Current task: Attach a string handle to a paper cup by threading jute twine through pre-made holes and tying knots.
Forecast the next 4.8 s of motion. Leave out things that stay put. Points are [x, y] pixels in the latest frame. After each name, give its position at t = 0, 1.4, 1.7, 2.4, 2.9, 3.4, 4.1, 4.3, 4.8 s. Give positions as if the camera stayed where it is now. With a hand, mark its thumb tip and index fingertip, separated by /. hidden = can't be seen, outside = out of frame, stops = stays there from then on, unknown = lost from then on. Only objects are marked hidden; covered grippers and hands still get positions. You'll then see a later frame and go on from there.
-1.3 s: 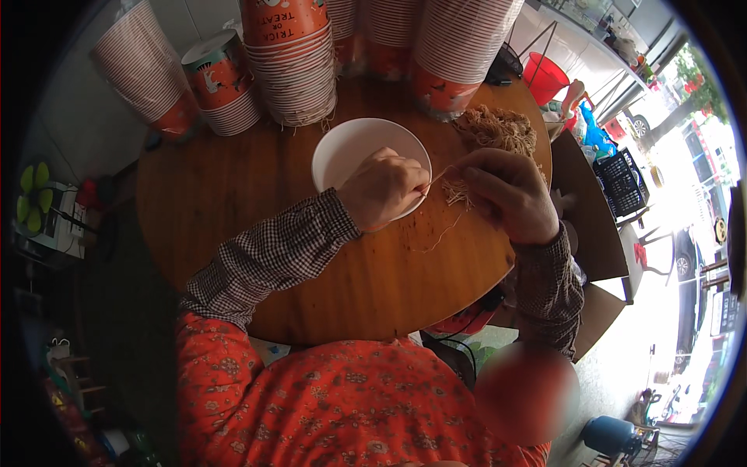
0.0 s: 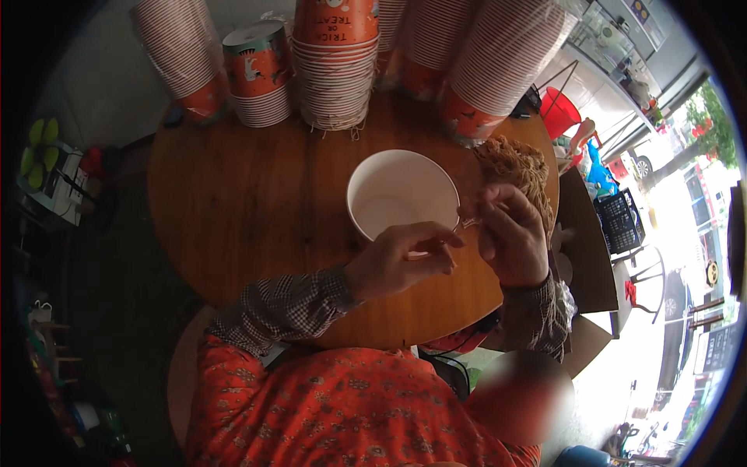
orange Halloween paper cup: [403, 201] [395, 215] [388, 208] [397, 223] [398, 220] [365, 188] [358, 181] [365, 184] [370, 180]
strand of jute twine: [469, 222] [492, 232] [465, 197] [421, 231] [413, 265] [405, 172] [392, 183] [401, 189] [395, 183]
left hand: [451, 267]/[458, 244] [377, 274]/[394, 267] [317, 208]/[340, 186] [390, 251]/[392, 241] [389, 290]/[386, 272] [335, 191]/[330, 182] [361, 223]/[350, 217] [362, 222]/[354, 219] [356, 218]/[352, 212]
right hand: [486, 204]/[482, 195] [568, 220]/[563, 213] [532, 186]/[526, 175] [451, 236]/[449, 224] [429, 270]/[427, 252] [430, 180]/[428, 173] [370, 228]/[369, 208] stops

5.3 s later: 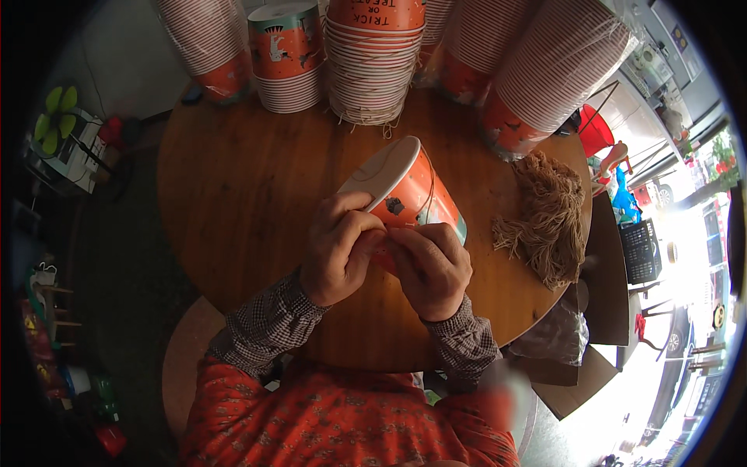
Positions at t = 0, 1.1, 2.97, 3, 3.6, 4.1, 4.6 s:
orange Halloween paper cup: [406, 195] [408, 197] [415, 182] [416, 182] [398, 183] [351, 126] [379, 158]
strand of jute twine: [431, 193] [437, 194] [449, 194] [450, 194] [418, 192] [446, 179] [416, 215]
left hand: [377, 231]/[377, 225] [371, 225]/[370, 177] [361, 208]/[371, 189] [360, 207]/[370, 189] [354, 190]/[356, 187] [348, 198]/[357, 188] [376, 224]/[387, 214]
right hand: [397, 245]/[397, 230] [416, 230]/[425, 223] [421, 221]/[428, 213] [420, 221]/[428, 213] [380, 243]/[381, 237] [449, 216]/[451, 213] [426, 222]/[428, 213]

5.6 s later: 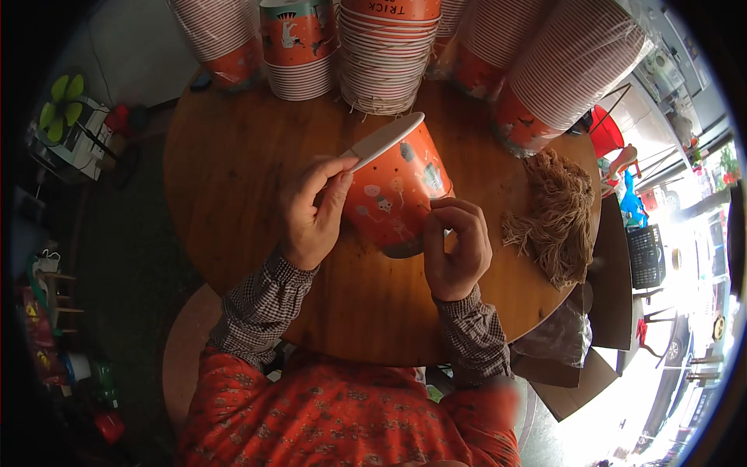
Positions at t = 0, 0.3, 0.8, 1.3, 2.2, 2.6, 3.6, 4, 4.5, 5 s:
orange Halloween paper cup: [393, 187] [395, 186] [395, 182] [383, 178] [390, 183] [377, 172] [374, 178] stops
strand of jute twine: [448, 193] [448, 194] [446, 196] [444, 196] [437, 202] [420, 224] [417, 225] [424, 214] [405, 219] [406, 216]
left hand: [347, 174]/[352, 161] [352, 181]/[354, 168] [367, 206]/[365, 195] [375, 221]/[390, 193] [377, 223]/[389, 202] [380, 233]/[395, 207] [382, 241]/[409, 205] [368, 221]/[378, 199] [369, 227]/[372, 216] [374, 231]/[373, 221]
right hand: [431, 217]/[438, 210] [424, 220]/[433, 215] [405, 234]/[412, 224] [398, 239]/[405, 227] [411, 262]/[416, 255] [399, 269]/[398, 269] [414, 263]/[417, 261] [414, 243]/[418, 237] [408, 227]/[417, 222] [409, 224]/[419, 222]

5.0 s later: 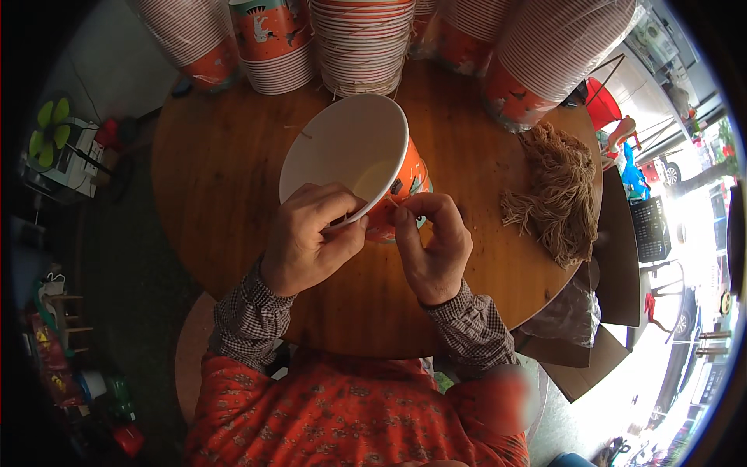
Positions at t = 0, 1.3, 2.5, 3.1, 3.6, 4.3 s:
orange Halloween paper cup: [357, 167] [356, 177] [384, 155] [385, 177] [391, 179] [413, 153]
strand of jute twine: [393, 203] [409, 194] [453, 117] [439, 152] [438, 161] [473, 144]
left hand: [360, 222]/[358, 211] [394, 203]/[400, 188] [436, 157]/[440, 151] [426, 141]/[430, 136] [429, 147]/[425, 138] [467, 189]/[473, 181]
right hand: [398, 211]/[408, 208] [410, 204]/[416, 194] [461, 114]/[462, 106] [459, 144]/[454, 122] [442, 151]/[442, 130] [478, 178]/[484, 169]

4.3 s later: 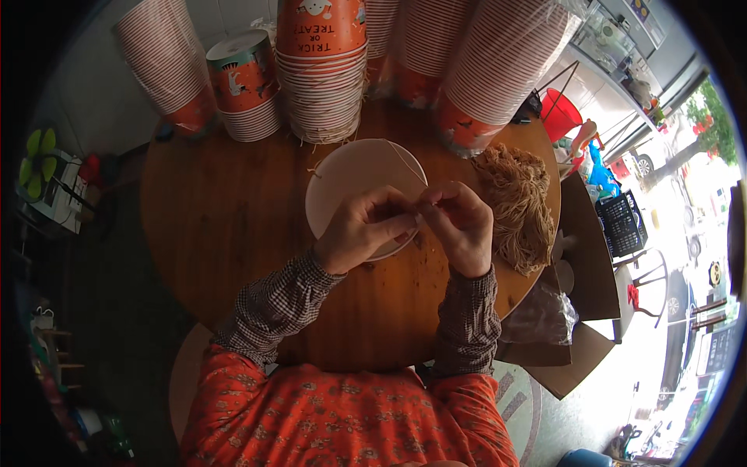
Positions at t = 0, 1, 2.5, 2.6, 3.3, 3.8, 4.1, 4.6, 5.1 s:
orange Halloween paper cup: [365, 194] [351, 198] [343, 203] [343, 201] [373, 205] [399, 224] [404, 225] [410, 235] [413, 235]
strand of jute twine: [414, 181] [397, 208] [393, 203] [395, 202] [413, 230] [432, 256] [437, 262] [437, 263] [436, 257]
left hand: [412, 219]/[417, 212] [392, 196]/[403, 192] [384, 193]/[393, 197] [385, 193]/[393, 196] [408, 218]/[416, 213] [429, 259]/[436, 250] [431, 257]/[431, 242] [430, 257]/[436, 253] [428, 251]/[428, 243]
right hand: [422, 209]/[426, 200] [419, 196]/[396, 184] [402, 213]/[406, 205] [404, 213]/[408, 207] [430, 228]/[422, 216] [447, 252]/[445, 243] [451, 267]/[452, 260] [451, 263]/[453, 258] [446, 262]/[450, 258]

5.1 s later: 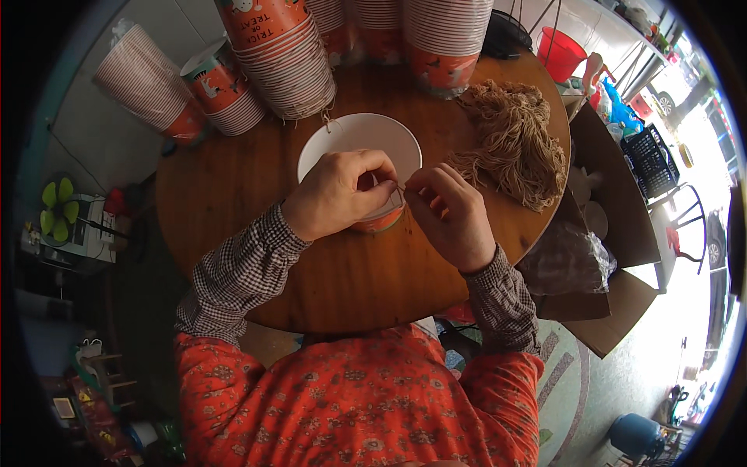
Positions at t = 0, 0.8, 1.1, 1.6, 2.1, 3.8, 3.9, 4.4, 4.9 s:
strand of jute twine: [400, 191] [395, 187] [398, 182] [400, 175] [403, 173] [402, 172] [403, 172] [408, 165] [407, 166]
left hand: [390, 187]/[391, 179] [384, 185]/[392, 174] [385, 177]/[386, 166] [395, 179]/[400, 169] [398, 174]/[402, 165] [390, 173]/[399, 164] [391, 173]/[400, 162] [389, 180]/[406, 174] [383, 174]/[395, 161]
right hand: [413, 196]/[415, 190] [407, 181]/[405, 182] [408, 178]/[408, 179] [408, 173]/[408, 173] [408, 167]/[410, 160] [408, 183]/[411, 176] [408, 182]/[412, 174] [415, 165]/[417, 159] [409, 155]/[409, 147]

